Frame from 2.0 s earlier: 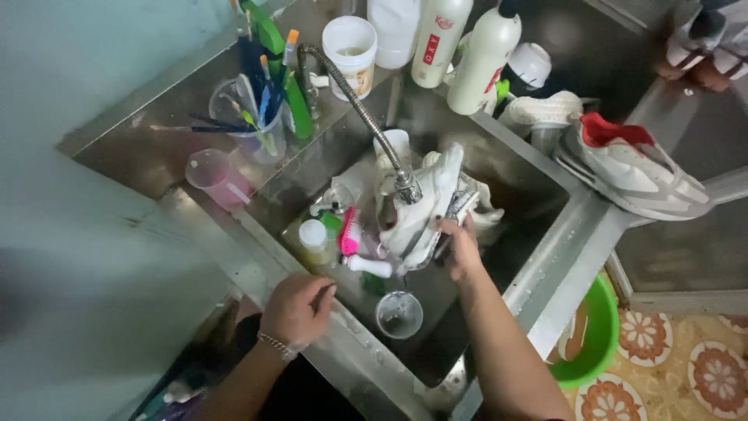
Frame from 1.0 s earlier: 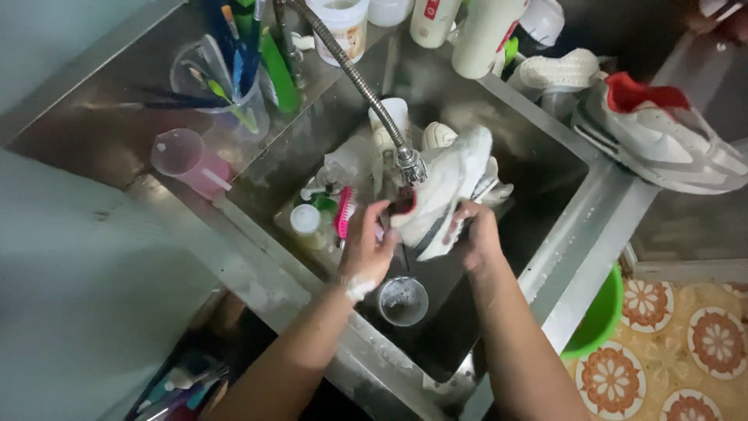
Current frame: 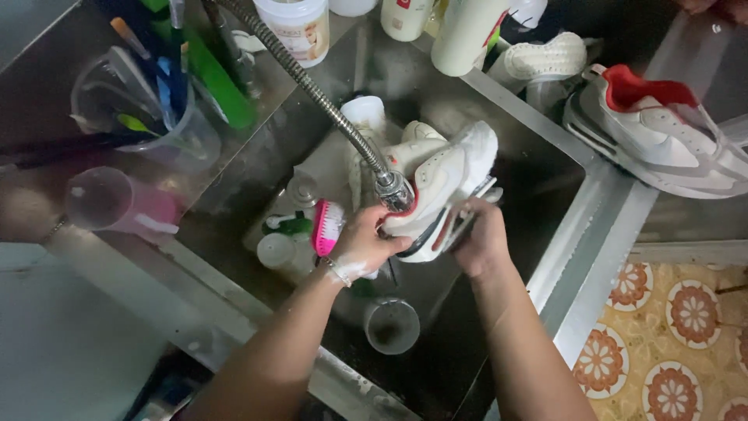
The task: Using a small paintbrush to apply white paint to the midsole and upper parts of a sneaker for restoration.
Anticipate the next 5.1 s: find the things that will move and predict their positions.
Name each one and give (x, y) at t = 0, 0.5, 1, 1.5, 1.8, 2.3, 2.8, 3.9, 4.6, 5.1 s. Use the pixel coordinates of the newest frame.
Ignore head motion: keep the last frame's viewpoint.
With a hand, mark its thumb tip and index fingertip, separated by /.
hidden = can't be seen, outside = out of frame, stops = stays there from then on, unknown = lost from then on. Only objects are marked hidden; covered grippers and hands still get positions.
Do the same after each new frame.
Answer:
white and grey sneaker with red lining: (442, 193) (422, 237) (431, 227) (425, 239) (412, 266) (399, 272) (407, 250) (410, 245) (449, 217) (499, 198)
left hand: (412, 241)/(398, 222) (413, 295)/(410, 282) (399, 255)/(375, 225) (412, 238)/(379, 203) (421, 257)/(377, 210) (412, 272)/(357, 215) (428, 266)/(385, 215) (400, 233)/(388, 217) (403, 223)/(367, 213) (354, 199)/(353, 187)
right hand: (450, 201)/(452, 194) (408, 212)/(418, 223) (443, 240)/(451, 228) (439, 246)/(447, 244) (441, 266)/(452, 268) (423, 278)/(418, 279) (415, 227)/(419, 240) (406, 224)/(420, 222) (454, 194)/(455, 197) (517, 188)/(513, 187)

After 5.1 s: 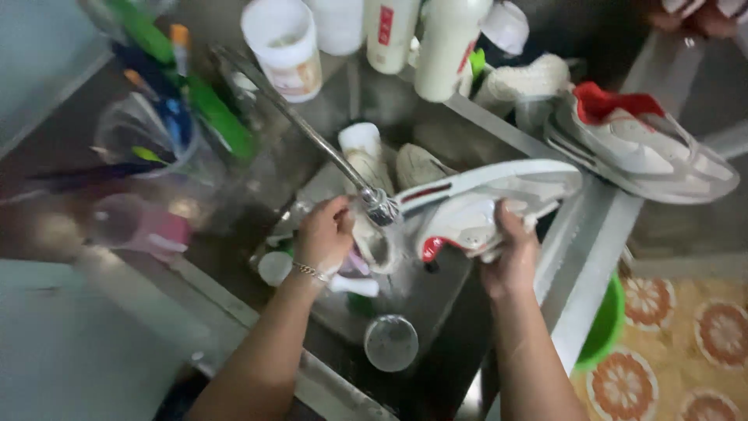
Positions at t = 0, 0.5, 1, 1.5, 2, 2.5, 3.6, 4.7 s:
white and grey sneaker with red lining: (485, 210) (486, 212) (451, 247) (367, 313) (319, 397) (305, 384) (260, 378) (220, 378)
left hand: (349, 217)/(349, 206) (274, 116)/(280, 102) (362, 251)/(350, 210) (331, 373)/(315, 309) (264, 420)/(270, 377) (203, 383)/(197, 337) (221, 370)/(224, 376) (229, 369)/(193, 343)
right hand: (500, 200)/(498, 200) (491, 201)/(512, 207) (474, 244)/(475, 230) (461, 287)/(414, 298) (397, 331)/(382, 293) (371, 351)/(382, 330) (294, 382)/(312, 355) (258, 234)/(268, 230)

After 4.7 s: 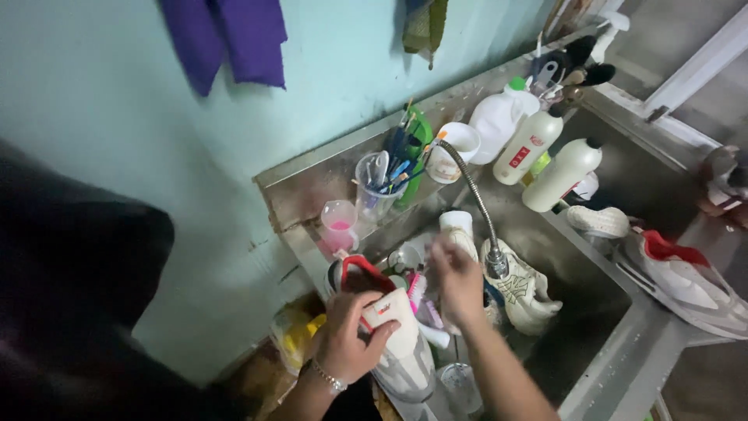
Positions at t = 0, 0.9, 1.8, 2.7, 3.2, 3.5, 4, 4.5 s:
white and grey sneaker with red lining: (388, 327) (383, 327) (384, 323) (373, 318) (387, 319) (385, 322) (376, 323) (373, 327)
thin blue paintbrush: hidden hidden outside (490, 144) (544, 162) (540, 201) (494, 343) (489, 347)
left hand: (394, 323)/(378, 297) (386, 334)/(362, 297) (389, 322)/(388, 300) (376, 340)/(371, 322) (391, 324)/(373, 334) (390, 320)/(380, 329) (389, 325)/(386, 313) (388, 327)/(385, 312)
right hand: (433, 245)/(427, 248) (638, 251)/(649, 239) outside/(481, 408) (482, 142)/(476, 147) (541, 148)/(532, 153) (557, 204)/(560, 218) (499, 345)/(512, 351) (491, 344)/(506, 352)

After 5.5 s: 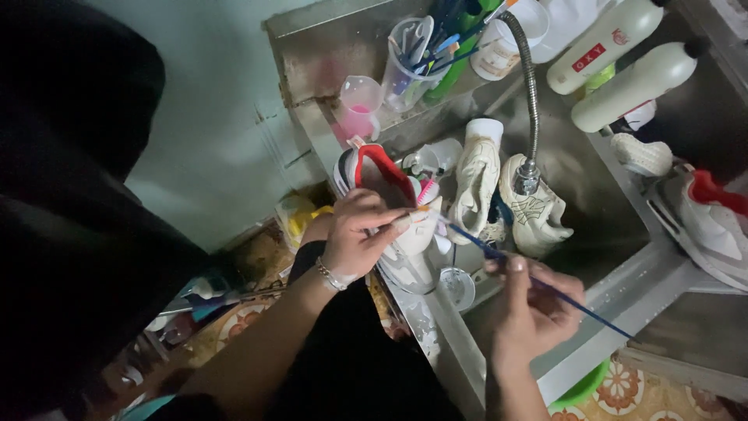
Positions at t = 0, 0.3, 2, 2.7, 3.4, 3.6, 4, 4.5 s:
white and grey sneaker with red lining: (392, 220) (391, 216) (382, 207) (397, 223) stops
thin blue paintbrush: (524, 272) (568, 300) (590, 26) (604, 205) (518, 263) (516, 265) (517, 268) (514, 273)
left hand: (408, 221)/(409, 210) (414, 232)/(412, 233) (406, 239)/(409, 247) (407, 225)/(404, 221) (408, 224)/(399, 225) (407, 224)/(394, 227) (405, 224)/(397, 221) (406, 225)/(402, 210)
right hand: (519, 266)/(536, 275) (559, 285)/(575, 297) (580, 20)/(585, 23) (600, 192)/(597, 211) (517, 262)/(529, 268) (515, 260)/(528, 269) (515, 264)/(528, 274) (512, 268)/(526, 280)

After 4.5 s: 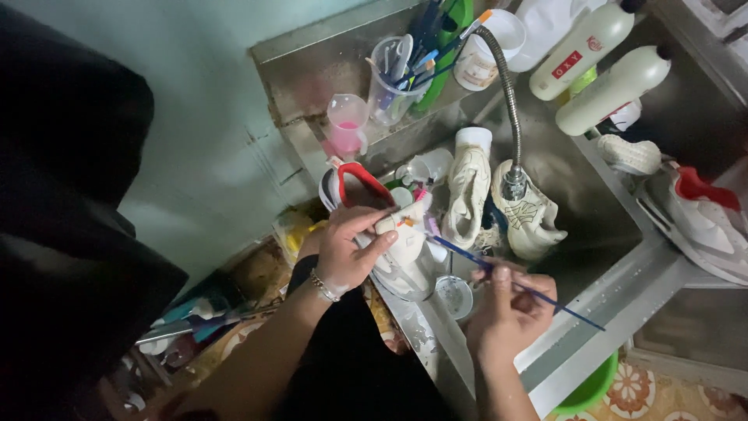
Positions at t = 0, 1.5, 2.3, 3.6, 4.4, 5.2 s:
thin blue paintbrush: (503, 275) (531, 42) (596, 133) (533, 310) (541, 313) (639, 158)
left hand: (394, 233)/(390, 219) (386, 231)/(393, 223) (394, 232)/(390, 231) (403, 245)/(403, 258) (403, 250)/(404, 258) (376, 230)/(371, 215)
right hand: (500, 270)/(514, 281) (526, 37)/(522, 51) (614, 138)/(620, 150) (530, 307)/(552, 313) (538, 307)/(559, 315) (643, 150)/(662, 166)

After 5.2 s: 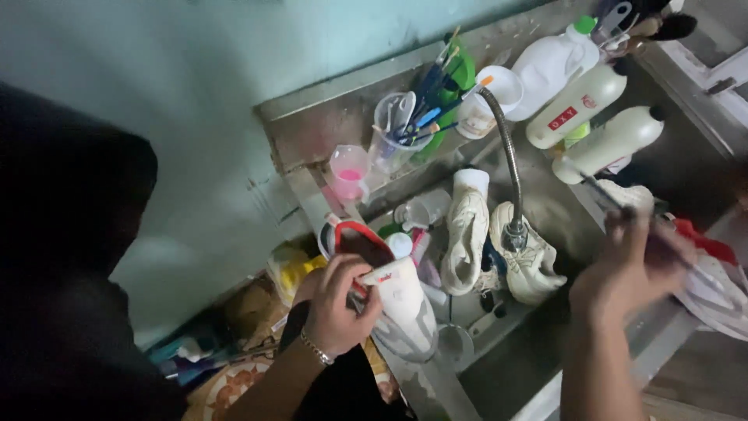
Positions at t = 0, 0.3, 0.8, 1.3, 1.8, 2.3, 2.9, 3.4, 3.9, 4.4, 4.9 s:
thin blue paintbrush: (637, 222) (587, 123) (534, 94) (598, 105) (543, 313) (497, 365) (495, 359) (497, 360) (505, 341) (499, 341) (499, 319)
left hand: (374, 287)/(370, 270) (378, 290)/(334, 253) (388, 291)/(385, 256) (379, 261)/(390, 255) (365, 262)/(386, 254) (382, 253)/(397, 261) (383, 256)/(403, 262) (385, 255)/(402, 262) stops
right hand: (641, 216)/(660, 232) (594, 121)/(600, 128) (516, 100)/(519, 98) (605, 99)/(610, 107) (555, 310)/(557, 317) (502, 364)/(508, 368) (494, 358)/(507, 360) (493, 357)/(505, 359) (498, 337)/(512, 340) (493, 337)/(505, 340) (500, 315)/(509, 317)

